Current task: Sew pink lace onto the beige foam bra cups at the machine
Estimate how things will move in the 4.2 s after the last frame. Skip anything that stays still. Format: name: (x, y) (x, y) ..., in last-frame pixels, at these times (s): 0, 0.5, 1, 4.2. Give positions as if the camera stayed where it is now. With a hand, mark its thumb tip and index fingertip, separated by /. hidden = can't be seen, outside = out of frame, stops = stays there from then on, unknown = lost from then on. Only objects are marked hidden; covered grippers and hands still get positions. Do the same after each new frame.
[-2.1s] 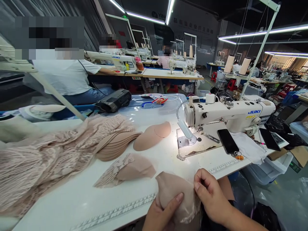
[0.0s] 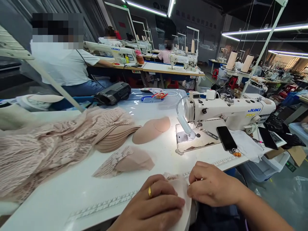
lace-covered beige bra cup: (182, 202) (182, 205) (183, 205) (184, 143)
right hand: (189, 195)/(190, 199) (190, 200)/(194, 206) (198, 204)/(200, 190) (201, 144)/(190, 138)

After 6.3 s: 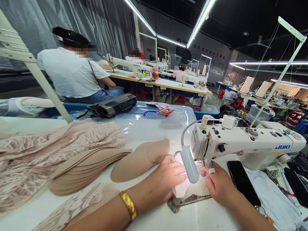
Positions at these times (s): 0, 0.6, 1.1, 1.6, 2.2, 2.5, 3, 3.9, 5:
lace-covered beige bra cup: (186, 182) (183, 179) (181, 171) (180, 162) (167, 169) stops
lace-covered beige bra cup: (87, 205) (87, 205) (87, 205) (87, 205) (90, 228) outside (179, 187) (184, 192) (186, 190)
left hand: (178, 185)/(182, 188) (185, 196)/(184, 200) (184, 190)/(182, 198) (185, 182)/(185, 185) (57, 230)/(62, 229) (102, 223)/(119, 210) (174, 188)/(171, 196) (188, 178)/(191, 185) (187, 185)/(194, 193)
right hand: (211, 178)/(201, 176) (206, 195)/(198, 198) (204, 189)/(203, 193) (204, 181)/(199, 183) (203, 185)/(196, 191) (181, 224)/(170, 222) (193, 196)/(187, 197) (197, 195)/(192, 198) (201, 186)/(197, 188)

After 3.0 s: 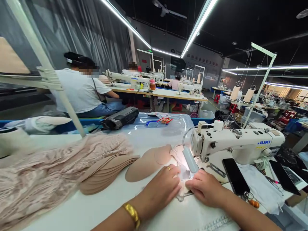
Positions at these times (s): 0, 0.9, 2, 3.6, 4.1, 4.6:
left hand: (178, 184)/(175, 191) (189, 175)/(192, 181) (189, 180)/(194, 186) (76, 167)/(80, 158) unknown
right hand: (194, 189)/(189, 191) (197, 189)/(193, 191) (200, 182)/(197, 184) unknown

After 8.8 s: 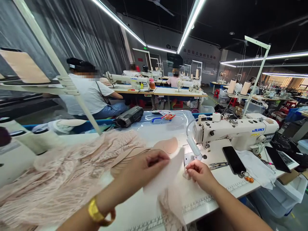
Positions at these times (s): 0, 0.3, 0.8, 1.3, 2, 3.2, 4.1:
pink lace piece: (172, 205) (174, 215) (173, 211) (190, 176) (172, 174) (165, 179) (183, 167)
beige foam bra cup: (165, 176) (168, 198) (168, 191) (176, 171) (174, 170) (174, 173) (185, 163)
left hand: (175, 166)/(174, 171) (171, 188)/(170, 192) (177, 174)/(177, 176) (178, 161)/(172, 163) (180, 173)/(179, 180) (186, 173)/(190, 173) (190, 160)/(193, 165)
right hand: (186, 172)/(187, 171) (187, 171)/(189, 170) (185, 175)/(186, 168) (189, 155)/(183, 155) (194, 170)/(192, 175) (201, 172)/(196, 175) (202, 165)/(203, 168)

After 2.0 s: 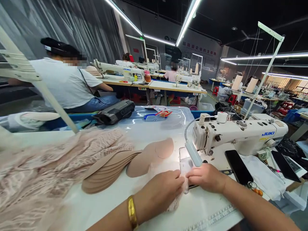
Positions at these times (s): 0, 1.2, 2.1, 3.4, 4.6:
pink lace piece: (166, 183) (159, 187) (180, 173) (154, 197) (181, 219)
beige foam bra cup: (168, 180) (169, 185) (182, 170) (159, 198) (187, 228)
left hand: (176, 184)/(174, 193) (183, 184)/(189, 183) (189, 167)/(192, 173) (137, 206)/(137, 187) unknown
right hand: (193, 179)/(191, 186) (201, 182)/(195, 187) (203, 173)/(203, 176) (182, 194)/(187, 179) outside/(198, 193)

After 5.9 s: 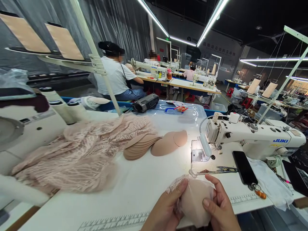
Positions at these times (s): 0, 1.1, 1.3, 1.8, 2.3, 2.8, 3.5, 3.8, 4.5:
pink lace piece: (192, 196) (210, 196) (201, 189) (199, 184) (198, 185) (199, 179) (201, 176) (203, 173) (204, 165)
beige foam bra cup: (196, 202) (204, 190) (201, 178) (198, 171) (197, 171) (197, 165) (198, 162) (199, 160) (197, 154)
right hand: (207, 202)/(206, 177) (205, 181)/(201, 174) (206, 164)/(204, 169) (211, 164)/(205, 166) (211, 165)/(205, 165) (214, 165)/(206, 166) (210, 172)/(208, 177) (214, 168)/(212, 171) (215, 161)/(208, 157)

